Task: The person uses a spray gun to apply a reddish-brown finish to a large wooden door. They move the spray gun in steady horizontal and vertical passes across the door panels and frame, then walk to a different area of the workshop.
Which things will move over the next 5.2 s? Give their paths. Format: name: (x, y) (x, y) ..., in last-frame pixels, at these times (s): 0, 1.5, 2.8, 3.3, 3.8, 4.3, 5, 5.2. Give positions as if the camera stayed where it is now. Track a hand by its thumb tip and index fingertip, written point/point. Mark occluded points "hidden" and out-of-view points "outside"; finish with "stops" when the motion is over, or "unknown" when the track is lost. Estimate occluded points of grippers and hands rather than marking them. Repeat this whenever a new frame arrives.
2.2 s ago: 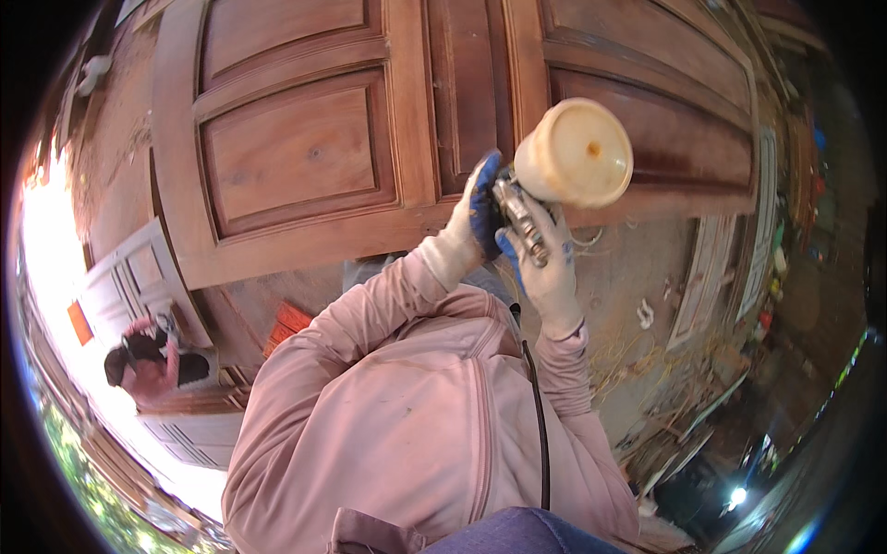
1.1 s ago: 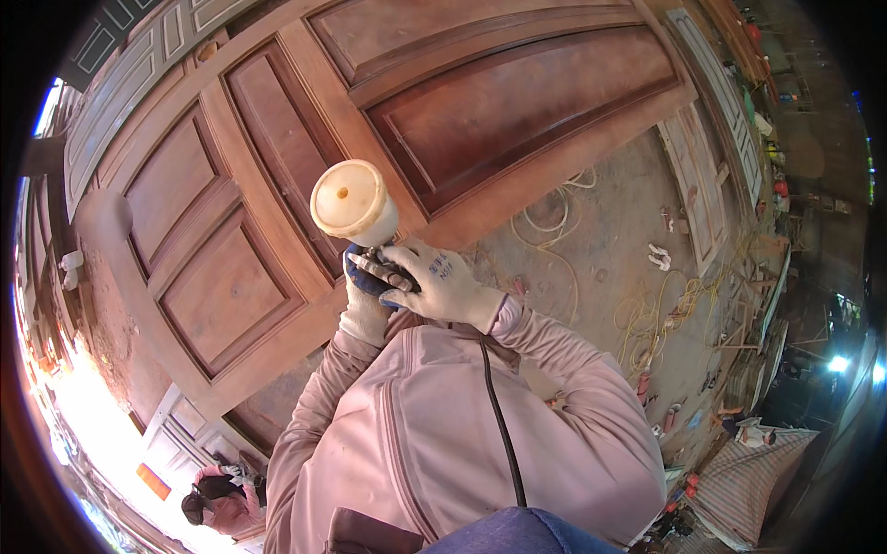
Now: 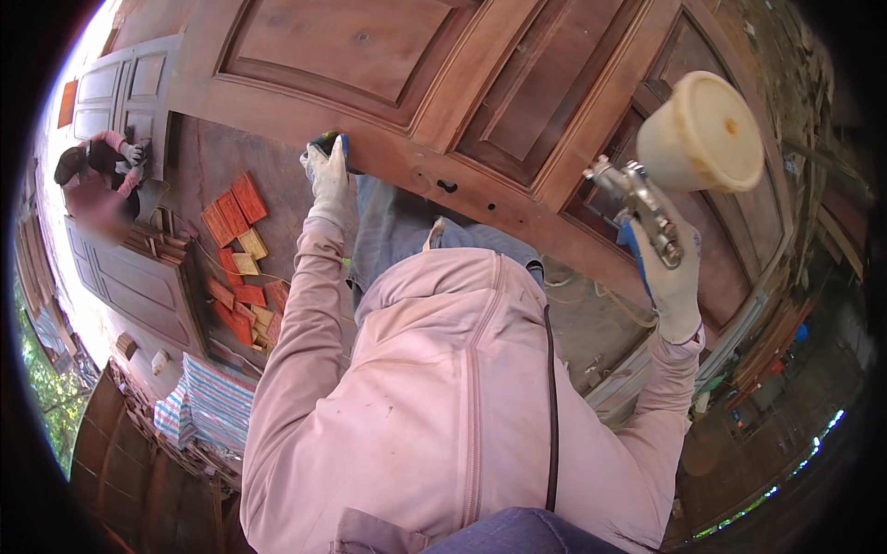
spray gun with cream paint cup: (665, 173) (649, 170) (686, 104) (675, 114) (713, 11) (723, 3) outside outside
small dark green sanding pad: (324, 143) (319, 145) (331, 28) hidden hidden hidden hidden hidden
left hand: (343, 134)/(326, 136) (337, 137)/(316, 143) (365, 34)/(328, 27) (359, 17)/(319, 19) (359, 21)/(321, 20) stops
right hand: (630, 223)/(638, 181) (617, 228)/(622, 181) (646, 153)/(658, 113) (641, 169)/(647, 121) (680, 34)/(685, 9) (689, 23)/(694, 2) (699, 4)/outside outside

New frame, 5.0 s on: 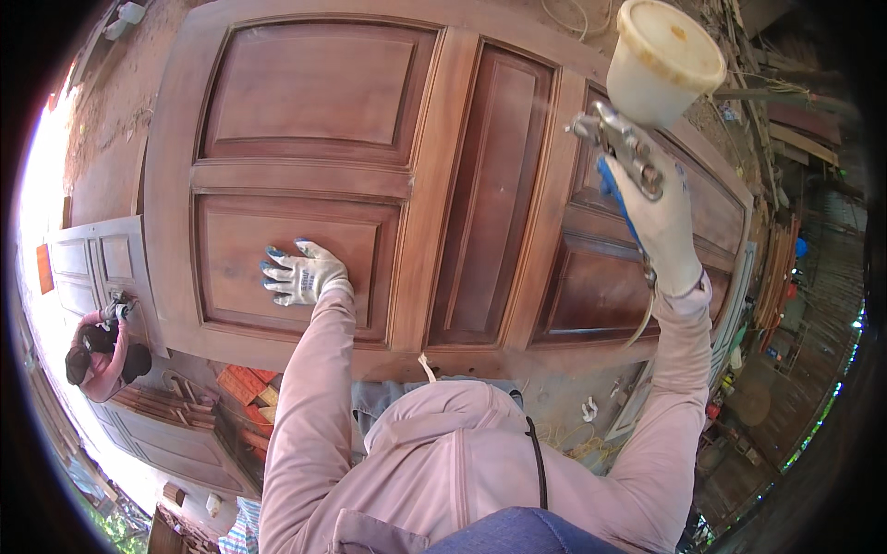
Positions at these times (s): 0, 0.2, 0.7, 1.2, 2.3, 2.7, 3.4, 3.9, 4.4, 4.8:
spray gun with cream paint cup: (642, 108) (649, 75) (657, 99) (694, 109) (666, 284) (640, 277) (644, 186) (589, 402) (664, 200) (633, 293)
right hand: (609, 164)/(610, 126) (611, 118)/(612, 97) (623, 134)/(616, 122) (664, 115)/(659, 113) (618, 318)/(632, 285) (584, 324)/(604, 283) (581, 214)/(608, 184) (526, 426)/(557, 395) (599, 224)/(621, 183) (573, 314)/(601, 280)

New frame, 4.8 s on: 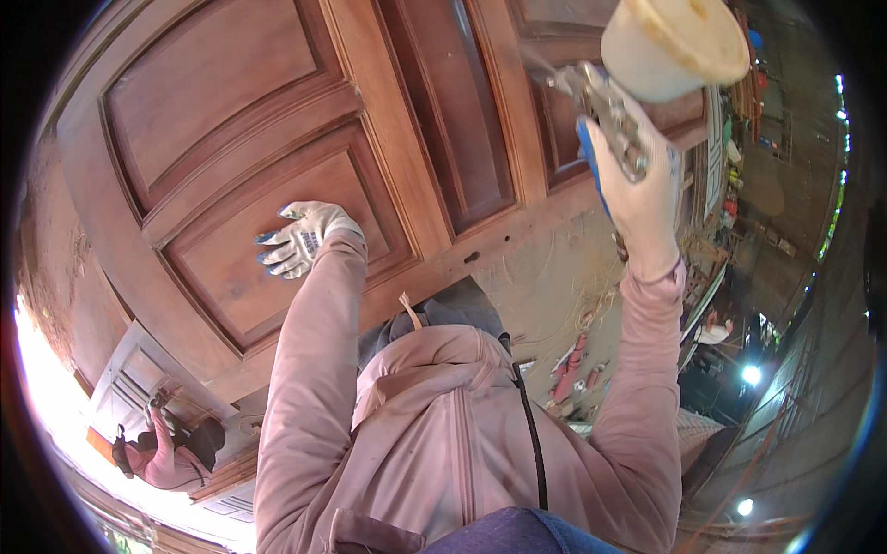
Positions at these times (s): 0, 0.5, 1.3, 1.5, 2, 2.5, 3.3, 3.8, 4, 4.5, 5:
spray gun with cream paint cup: (638, 83) (642, 299) (651, 320) (668, 293) (634, 337) (605, 338) (549, 379) (531, 335) (534, 314) (557, 380) (404, 386)
right hand: (590, 124)/(600, 82) (598, 335)/(615, 300) (609, 356)/(629, 321) (624, 324)/(645, 290) (596, 380)/(605, 349) (571, 383)/(577, 343) (510, 416)/(518, 379) (481, 369)/(498, 327) (481, 349)/(498, 305) (525, 412)/(531, 379) (415, 415)/(409, 398)

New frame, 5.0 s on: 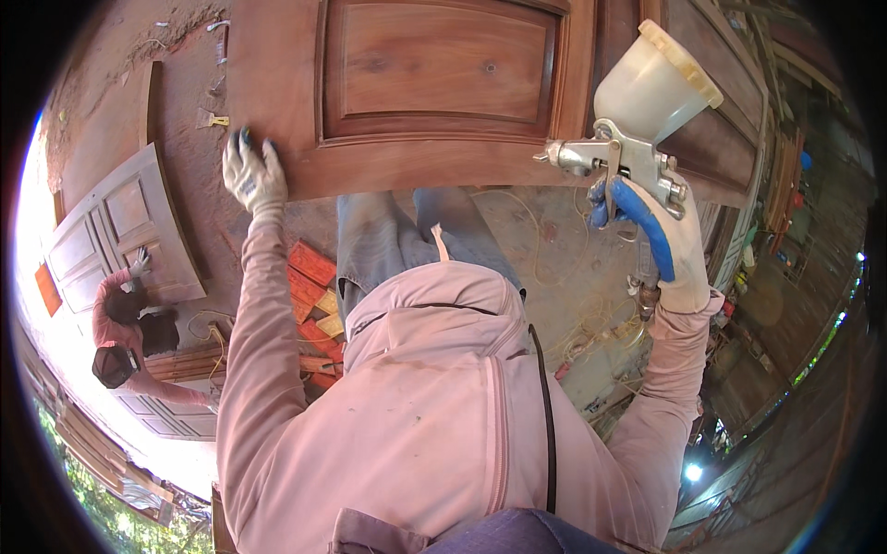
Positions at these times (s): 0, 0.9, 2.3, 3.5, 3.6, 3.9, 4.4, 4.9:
spray gun with cream paint cup: (632, 136) (526, 106) (608, 144) (651, 231) (657, 236) (604, 217) (634, 79) (683, 119)
small dark green sanding pad: (245, 137) (480, 231) (258, 200) hidden hidden hidden hidden hidden
left hand: (270, 141)/(245, 129) (500, 233)/(512, 231) (259, 196)/(260, 191) (233, 149)/(235, 149) (232, 149)/(234, 149) (225, 122)/(229, 129) (229, 115)/(238, 128) (227, 121)/(236, 138)
right hand: (622, 181)/(607, 174) (494, 134)/(489, 127) (587, 171)/(577, 167) (611, 254)/(614, 243) (620, 258)/(624, 248) (569, 248)/(580, 224) (604, 96)/(596, 88) (649, 124)/(648, 114)

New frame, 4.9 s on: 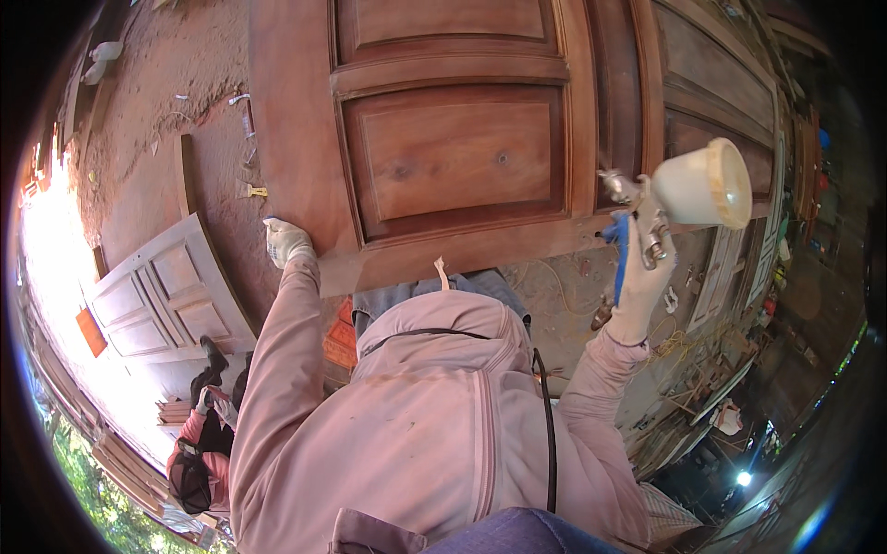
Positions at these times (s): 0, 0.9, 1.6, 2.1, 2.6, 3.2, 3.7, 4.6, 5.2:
spray gun with cream paint cup: (667, 204) (567, 198) (500, 190) (559, 208) (526, 108) (659, 158) outside (652, 4) outside
left hand: (267, 217)/(277, 226) (272, 215)/(281, 222) (280, 215)/(289, 221) (282, 216)/(287, 220) (264, 160)/(278, 172) (265, 166)/(276, 175) stops
right hand: (633, 217)/(634, 202) (534, 238)/(542, 200) (463, 235)/(469, 202) (513, 234)/(522, 205) (488, 151)/(486, 135) (615, 170)/(617, 153) outside (613, 2)/(614, 1) outside

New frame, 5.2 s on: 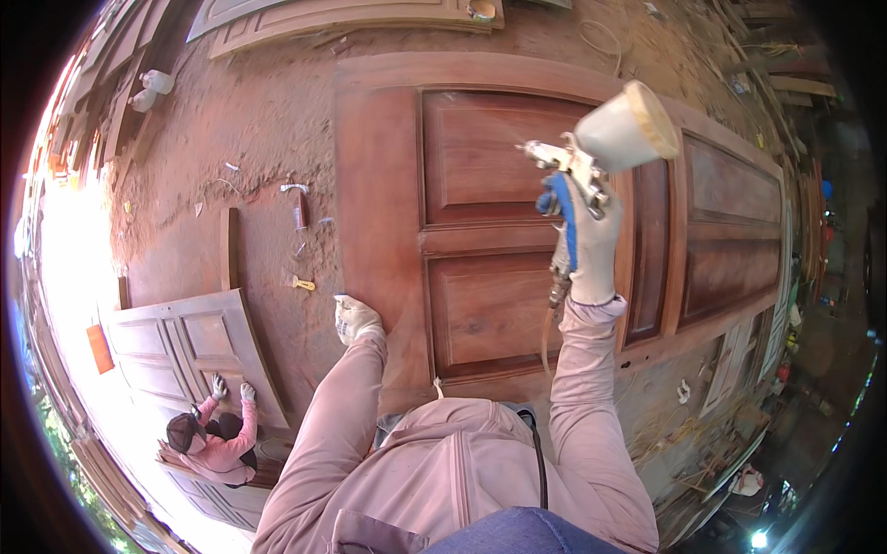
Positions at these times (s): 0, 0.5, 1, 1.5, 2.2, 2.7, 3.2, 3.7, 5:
spray gun with cream paint cup: (596, 151) (595, 150) (614, 241) (619, 190) (626, 298) (698, 197) (693, 293) (699, 230) (703, 215)
right hand: (564, 177)/(560, 168) (553, 178)/(552, 169) (590, 291)/(590, 249) (589, 232)/(588, 203) (601, 356)/(600, 308) (663, 209)/(672, 190) (656, 309)/(672, 287) (666, 248)/(679, 222) (665, 233)/(678, 210)

